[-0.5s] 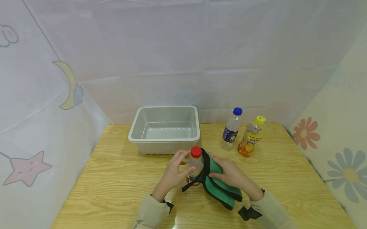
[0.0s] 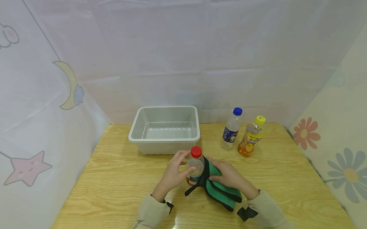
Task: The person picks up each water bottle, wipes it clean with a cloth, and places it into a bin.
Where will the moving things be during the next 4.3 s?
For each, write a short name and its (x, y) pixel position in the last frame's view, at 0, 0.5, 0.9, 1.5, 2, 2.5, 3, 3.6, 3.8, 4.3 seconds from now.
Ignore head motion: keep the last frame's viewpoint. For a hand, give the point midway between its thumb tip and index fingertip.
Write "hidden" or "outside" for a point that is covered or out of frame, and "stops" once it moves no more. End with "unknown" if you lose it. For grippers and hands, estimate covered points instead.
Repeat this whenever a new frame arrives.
green cloth with black trim: (217, 185) (218, 188) (222, 183) (218, 175) (215, 176) (214, 178) (213, 180) (213, 184) (217, 186) (238, 189)
right hand: (211, 168) (212, 171) (217, 165) (216, 159) (213, 160) (212, 162) (211, 165) (210, 168) (214, 169) (234, 173)

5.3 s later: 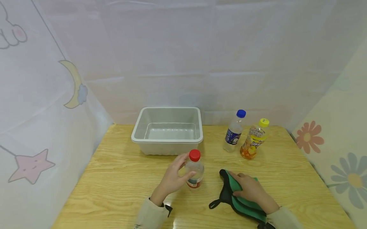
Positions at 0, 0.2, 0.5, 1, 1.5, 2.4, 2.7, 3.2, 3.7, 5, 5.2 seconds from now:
clear bottle with red cap: (194, 170) (192, 170) (190, 169) (187, 168) (184, 166) (173, 155) (169, 146) (163, 129) (157, 114) (151, 121) (150, 122)
green cloth with black trim: (236, 198) (237, 201) (238, 201) (252, 190) stops
left hand: (198, 164) (196, 163) (193, 163) (190, 162) (185, 161) (174, 149) (170, 142) (162, 124) (155, 106) (151, 112) (151, 114)
right hand: (235, 186) (232, 188) (231, 187) (225, 157) (215, 141) (200, 136) stops

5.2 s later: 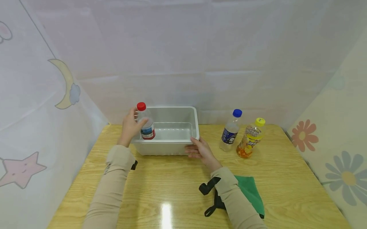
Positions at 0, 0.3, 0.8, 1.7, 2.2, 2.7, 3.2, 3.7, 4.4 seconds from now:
left hand: (146, 114) (146, 116) (146, 118) (147, 118) (144, 116) (141, 115) (145, 122) (154, 136) (161, 148)
right hand: (195, 138) (195, 138) (194, 138) (194, 138) (194, 138) (195, 138) (205, 140) (215, 148) (226, 172)

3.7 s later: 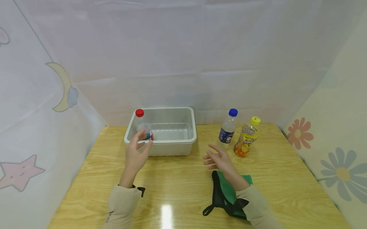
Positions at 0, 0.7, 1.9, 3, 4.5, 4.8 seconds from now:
green cloth with black trim: (230, 194) (230, 194) (230, 194) hidden (243, 194) (245, 188)
left hand: (152, 136) (158, 148) (199, 140) (224, 122) (234, 122) (234, 123)
right hand: (212, 147) (223, 170) (230, 191) unknown

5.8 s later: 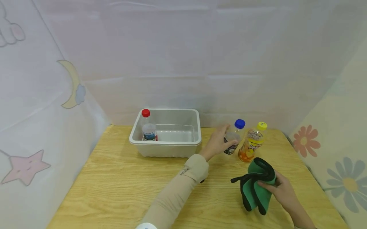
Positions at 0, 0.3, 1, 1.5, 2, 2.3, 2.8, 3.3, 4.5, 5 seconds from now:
green cloth with black trim: (256, 186) (257, 183) (257, 180) (254, 177) (247, 171) (241, 169) (233, 167) (226, 168) (218, 174) (218, 177)
clear bottle with blue cap: (233, 140) (231, 143) (224, 148) (215, 151) (207, 158) (205, 163) (202, 169) stops
left hand: (238, 133) (237, 136) (229, 143) (219, 145) (211, 152) (208, 156) (205, 162) stops
right hand: (263, 178) (264, 175) (265, 173) (262, 170) (256, 164) (250, 161) (243, 157) (235, 158) (221, 160) (220, 164)

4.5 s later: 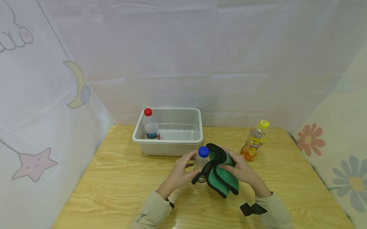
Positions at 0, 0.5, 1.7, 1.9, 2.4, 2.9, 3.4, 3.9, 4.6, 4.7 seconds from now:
green cloth with black trim: (219, 172) (219, 175) (217, 184) (218, 185) (220, 183) (223, 175) (224, 171) (223, 171) (220, 174) (220, 175)
right hand: (222, 158) (221, 162) (216, 171) (215, 172) (218, 171) (222, 165) (222, 160) (220, 159) stops

